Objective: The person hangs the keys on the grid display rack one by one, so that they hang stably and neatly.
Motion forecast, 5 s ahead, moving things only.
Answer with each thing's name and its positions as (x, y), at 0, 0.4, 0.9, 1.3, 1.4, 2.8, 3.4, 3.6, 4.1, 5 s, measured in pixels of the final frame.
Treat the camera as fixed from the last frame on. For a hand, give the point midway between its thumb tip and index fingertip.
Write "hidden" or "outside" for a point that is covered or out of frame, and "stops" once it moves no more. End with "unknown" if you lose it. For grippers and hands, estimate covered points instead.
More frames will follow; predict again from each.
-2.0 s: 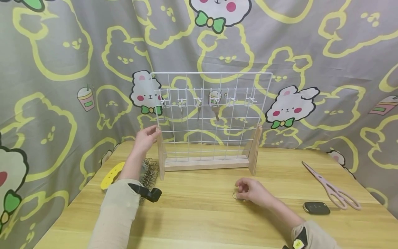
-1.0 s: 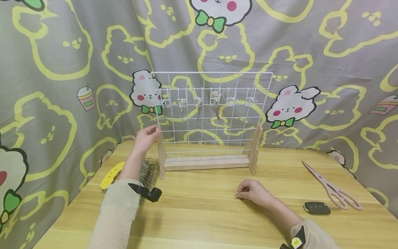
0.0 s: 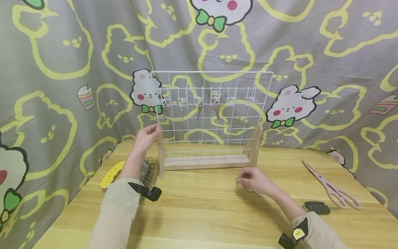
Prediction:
small metal key on a ring: (238, 184) (233, 175) (237, 154) (240, 140) (241, 137) (237, 108) (232, 110) stops
right hand: (239, 183) (236, 170) (239, 148) (242, 133) (242, 130) (240, 98) (240, 112) (242, 121) (248, 157) (249, 182)

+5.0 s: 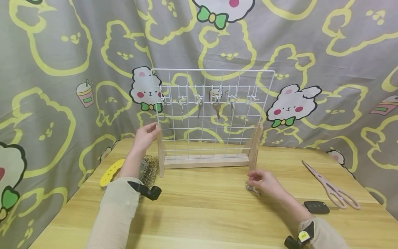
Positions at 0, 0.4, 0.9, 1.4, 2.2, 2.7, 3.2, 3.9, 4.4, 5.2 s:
small metal key on a ring: (252, 189) (252, 189) (252, 189) (255, 193) (251, 189) (256, 175) (255, 169) (260, 165) (264, 148) (261, 116)
right hand: (249, 181) (247, 186) (248, 189) (248, 191) (252, 184) (257, 171) (260, 164) (262, 160) (267, 142) (263, 108)

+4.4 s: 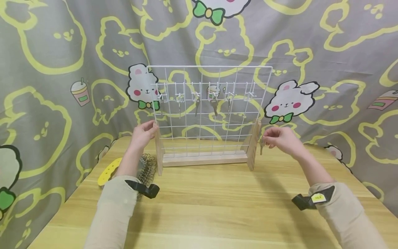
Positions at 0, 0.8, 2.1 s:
small metal key on a ring: (262, 145) (258, 113) (251, 105)
right hand: (264, 139) (261, 104) (257, 103)

